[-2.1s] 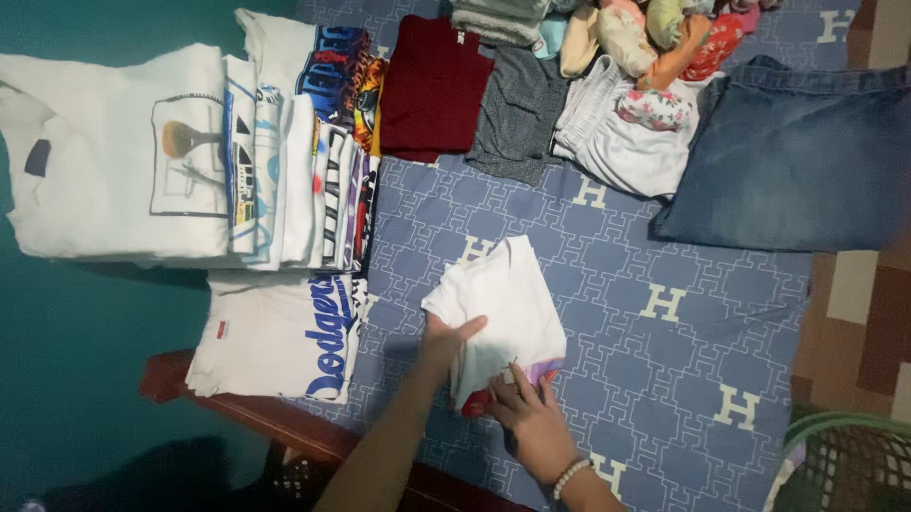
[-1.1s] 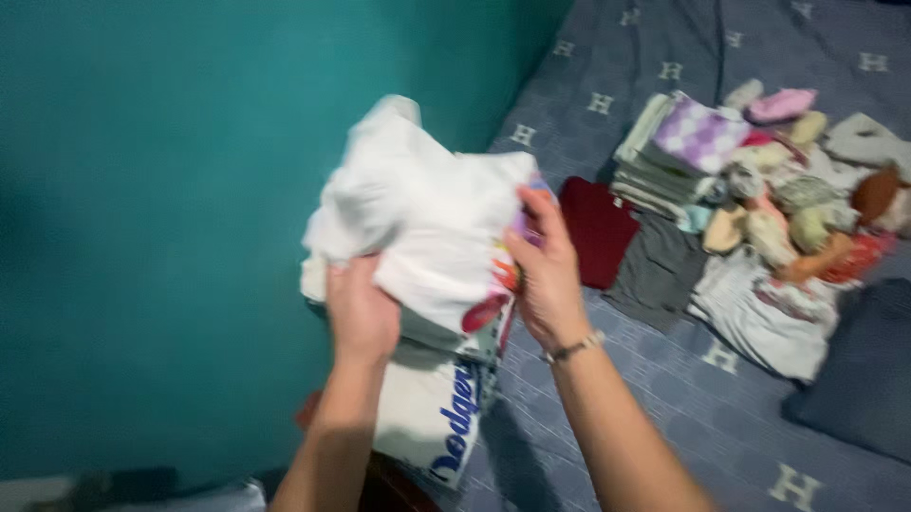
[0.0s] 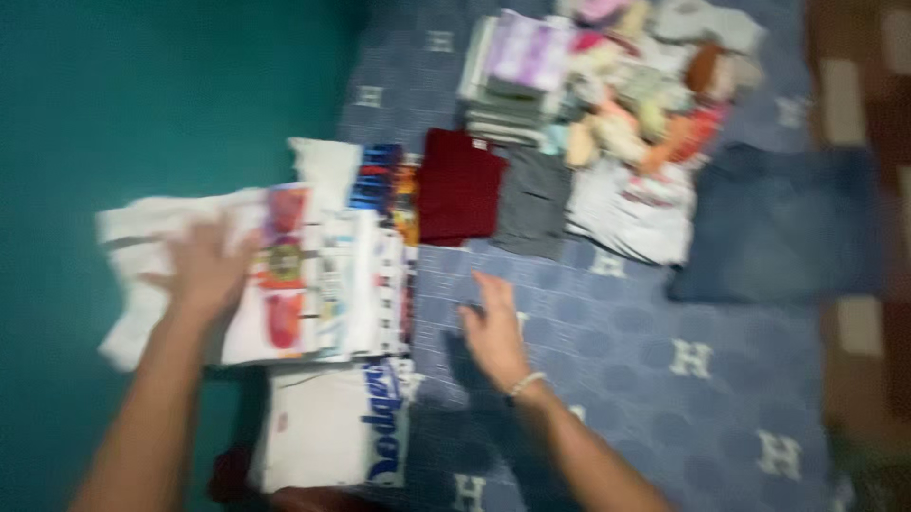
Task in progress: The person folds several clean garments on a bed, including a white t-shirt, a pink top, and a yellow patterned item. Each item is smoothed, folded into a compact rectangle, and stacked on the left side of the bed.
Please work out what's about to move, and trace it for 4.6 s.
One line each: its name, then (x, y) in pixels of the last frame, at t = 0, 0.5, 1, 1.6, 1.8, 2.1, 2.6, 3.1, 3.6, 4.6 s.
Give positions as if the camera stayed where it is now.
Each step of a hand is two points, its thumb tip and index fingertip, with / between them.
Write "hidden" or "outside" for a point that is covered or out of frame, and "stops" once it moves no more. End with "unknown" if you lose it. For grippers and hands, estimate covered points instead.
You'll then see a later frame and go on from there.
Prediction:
white t-shirt with red and purple print: (214, 277) (217, 250) stops
left hand: (261, 236)/(223, 203) (727, 406)/(762, 346) (843, 487)/(851, 444) (834, 476)/(833, 444) (833, 474)/(830, 443) outside/(888, 497) outside unknown
right hand: (467, 309)/(478, 273) (800, 463)/(817, 446) outside outside outside outside outside outside unknown

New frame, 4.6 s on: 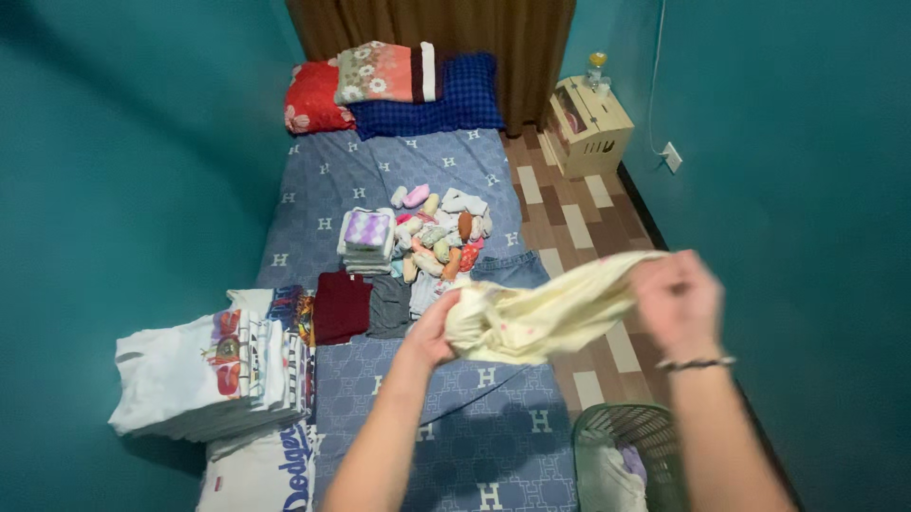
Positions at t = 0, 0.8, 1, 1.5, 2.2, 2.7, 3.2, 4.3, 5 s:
pale yellow patterned shorts: (538, 313) (534, 326) (563, 312) (535, 315) (521, 302) (557, 293) (555, 320) (553, 321) (573, 345)
left hand: (467, 291)/(488, 294) (491, 269)/(513, 269) (484, 262)/(505, 257) (544, 267)/(538, 262) (444, 260)/(442, 251) (438, 257)/(445, 256) (448, 258)/(460, 252) (473, 318)/(482, 251) (539, 325)/(555, 316)
right hand: (668, 250)/(661, 255) (588, 299)/(571, 294) (663, 291)/(676, 275) (595, 262)/(582, 224) (649, 292)/(651, 289) (669, 275)/(668, 267) (682, 277)/(685, 284) (629, 248)/(618, 238) (650, 253)/(646, 247)

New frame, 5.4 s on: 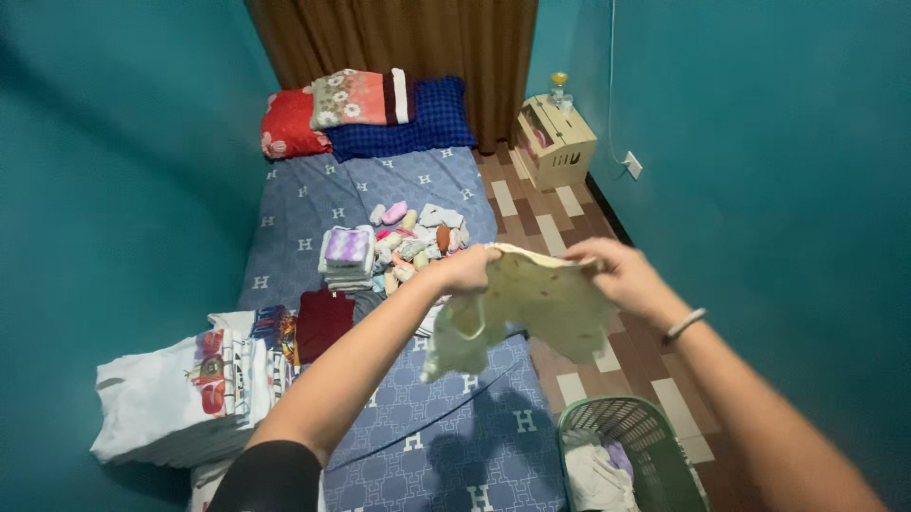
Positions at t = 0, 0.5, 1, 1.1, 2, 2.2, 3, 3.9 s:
pale yellow patterned shorts: (524, 302) (491, 300) (516, 309) (522, 313) (505, 301) (480, 291) (476, 364) (480, 362)
left hand: (482, 283)/(500, 264) (499, 242)/(494, 229) (491, 269)/(475, 257) (486, 286)/(477, 262) (456, 276)/(459, 276) (439, 270)/(444, 267) (419, 355)/(419, 346) (419, 325)/(417, 329)
right hand: (593, 279)/(567, 270) (489, 320)/(509, 283) (549, 274)/(546, 276) (559, 270)/(557, 272) (541, 274)/(537, 261) (523, 271)/(522, 266) (524, 410)/(531, 408) (497, 404)/(498, 410)

